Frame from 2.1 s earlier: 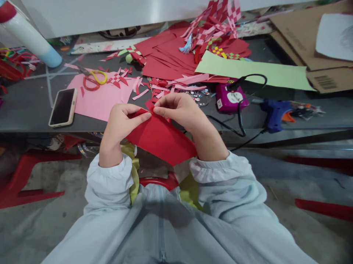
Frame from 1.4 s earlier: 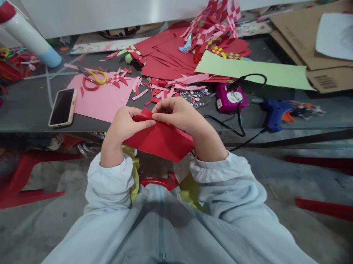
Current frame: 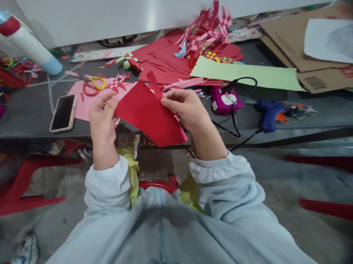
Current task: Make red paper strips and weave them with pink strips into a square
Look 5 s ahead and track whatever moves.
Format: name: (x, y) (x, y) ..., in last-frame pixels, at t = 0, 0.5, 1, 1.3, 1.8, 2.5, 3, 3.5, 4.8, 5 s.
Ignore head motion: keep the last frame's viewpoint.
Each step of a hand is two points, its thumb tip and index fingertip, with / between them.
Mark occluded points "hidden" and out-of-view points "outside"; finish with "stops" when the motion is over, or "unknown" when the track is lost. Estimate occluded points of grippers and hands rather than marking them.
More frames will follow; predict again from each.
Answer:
red paper sheet: (148, 114) (140, 113) (133, 106) (131, 105) (129, 104) (128, 102) (129, 103) (127, 102) (123, 100) (123, 100)
red paper strip: (157, 89) (157, 88) (147, 97) (147, 96) (145, 94) (142, 93) (146, 87) (148, 85) (141, 82) (142, 81)
left hand: (119, 95)/(117, 96) (136, 101)/(132, 97) (145, 107)/(134, 99) (143, 103)/(133, 98) (145, 106)/(133, 99) (142, 104)/(130, 97) (145, 106)/(131, 97) (143, 105)/(129, 97) (137, 101)/(125, 95) (137, 101)/(124, 95)
right hand: (156, 103)/(163, 103) (154, 97)/(160, 100) (144, 107)/(152, 109) (143, 106)/(152, 109) (144, 106)/(149, 108) (143, 107)/(147, 109) (147, 101)/(152, 105) (147, 100)/(150, 105) (146, 105)/(150, 107) (147, 103)/(149, 107)

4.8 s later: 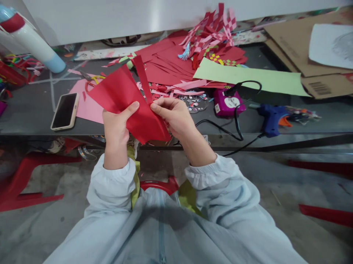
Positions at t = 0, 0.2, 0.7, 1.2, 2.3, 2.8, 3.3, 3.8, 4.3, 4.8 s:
red paper sheet: (126, 100) (126, 100) (124, 98) (122, 98) (119, 97) (120, 98) (137, 84) (130, 85) (125, 84) (120, 80)
red paper strip: (145, 82) (145, 81) (142, 81) (146, 78) (140, 75) (136, 88) (168, 66) (150, 74) (148, 73) (154, 66)
left hand: (140, 102)/(127, 95) (140, 101)/(127, 95) (138, 101)/(124, 95) (137, 100)/(123, 95) (132, 98)/(118, 94) (134, 99)/(121, 94) (139, 103)/(129, 96) (150, 110)/(139, 99) (147, 107)/(134, 98) (146, 104)/(131, 98)
right hand: (149, 105)/(152, 108) (150, 104)/(152, 107) (148, 106)/(153, 110) (149, 105)/(152, 108) (149, 107)/(152, 109) (145, 113)/(151, 114) (160, 98)/(164, 102) (148, 105)/(153, 110) (146, 105)/(153, 111) (148, 104)/(151, 108)

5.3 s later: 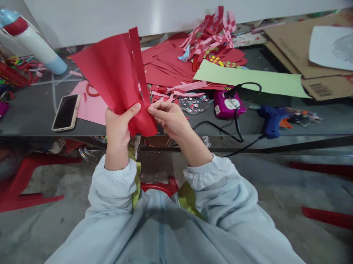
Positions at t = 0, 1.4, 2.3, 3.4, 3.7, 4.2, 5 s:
red paper sheet: (115, 83) (108, 80) (103, 80) (101, 80) (100, 80) (98, 81) (113, 90)
red paper strip: (140, 67) (145, 99) (144, 100) (142, 102) (144, 103) (141, 103) (151, 98)
left hand: (143, 105)/(129, 98) (138, 100)/(125, 96) (135, 98)/(122, 96) (131, 98)/(118, 95) (130, 99)/(116, 94) (128, 98)/(115, 94) (127, 98)/(118, 94)
right hand: (147, 108)/(150, 111) (146, 108)/(149, 110) (146, 109)/(149, 110) (145, 111)/(148, 112) (145, 113)/(148, 113) (144, 116)/(146, 115) (151, 106)/(154, 108)

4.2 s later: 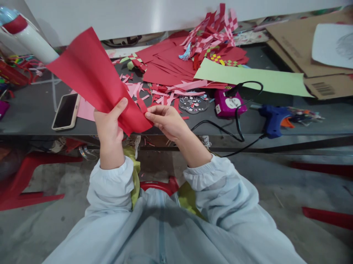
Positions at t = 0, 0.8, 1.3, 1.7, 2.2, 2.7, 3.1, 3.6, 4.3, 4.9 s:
red paper sheet: (97, 79) (112, 88) (137, 104) (135, 106) (133, 106) (132, 106) (130, 105) (128, 104) (126, 104) (125, 104)
red paper strip: (141, 102) (151, 97) (160, 90) (156, 92) (154, 93) (155, 92) (152, 94) (151, 93) (151, 92) (153, 90)
left hand: (128, 97)/(114, 93) (127, 97)/(118, 93) (136, 106)/(130, 100) (142, 106)/(133, 101) (138, 106)/(130, 101) (137, 104)/(129, 100) (135, 104)/(128, 99) (135, 102)/(125, 97) (133, 101)/(123, 96) (131, 99)/(121, 95)
right hand: (144, 115)/(146, 114) (151, 105)/(154, 107) (157, 97)/(161, 99) (154, 100)/(158, 102) (153, 102)/(157, 106) (153, 100)/(156, 104) (152, 104)/(155, 107) (151, 103)/(154, 107) (153, 103)/(154, 105) (154, 102)/(155, 104)

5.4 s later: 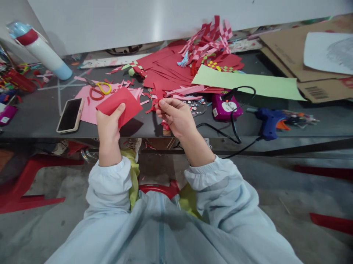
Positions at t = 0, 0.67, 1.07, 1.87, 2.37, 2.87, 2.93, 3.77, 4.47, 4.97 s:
red paper sheet: (120, 105) (111, 95) (116, 105) (115, 110) stops
red paper strip: (156, 97) (165, 91) (161, 92) (140, 177) (148, 226) (130, 237) (130, 236) (131, 234) (123, 221) (112, 231)
left hand: (126, 103)/(117, 99) (123, 105)/(114, 97) (115, 111)/(98, 101) (84, 190)/(91, 182) (68, 233)/(76, 221) (42, 255)/(54, 240) (44, 253)/(56, 240) (121, 243)/(139, 233) (116, 238)/(121, 215) (101, 218)/(107, 208)
right hand: (157, 99)/(161, 105) (166, 98)/(167, 103) (162, 101)/(165, 105) (149, 192)/(150, 189) (155, 250)/(157, 247) (138, 258)/(139, 252) (137, 255)/(138, 250) (136, 258)/(135, 252) (146, 255)/(144, 243) outside/(153, 262)

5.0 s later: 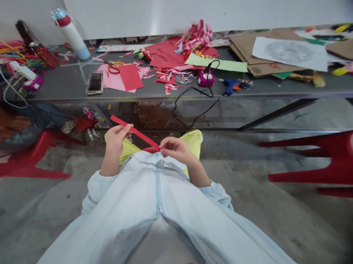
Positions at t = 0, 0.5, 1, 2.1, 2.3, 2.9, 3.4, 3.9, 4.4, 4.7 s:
red paper strip: (137, 133) (139, 135) (150, 145) (147, 146) (147, 146) (147, 146) (148, 146) (147, 145) (148, 144) (148, 140)
left hand: (131, 125)/(130, 128) (139, 131)/(139, 136) (149, 146)/(147, 152) (145, 149)/(143, 155) (145, 149)/(143, 156) (145, 149)/(142, 156) (147, 149)/(143, 156) (146, 149)/(143, 156) (146, 141)/(145, 149) (155, 144)/(153, 149)
right hand: (159, 151)/(161, 148) (154, 144)/(150, 144) (146, 137)/(145, 129) (141, 138)/(143, 135) (141, 138)/(144, 135) (142, 138)/(144, 136) (143, 137)/(145, 134) (143, 137)/(144, 134) (143, 134)/(145, 133) (146, 130)/(148, 129)

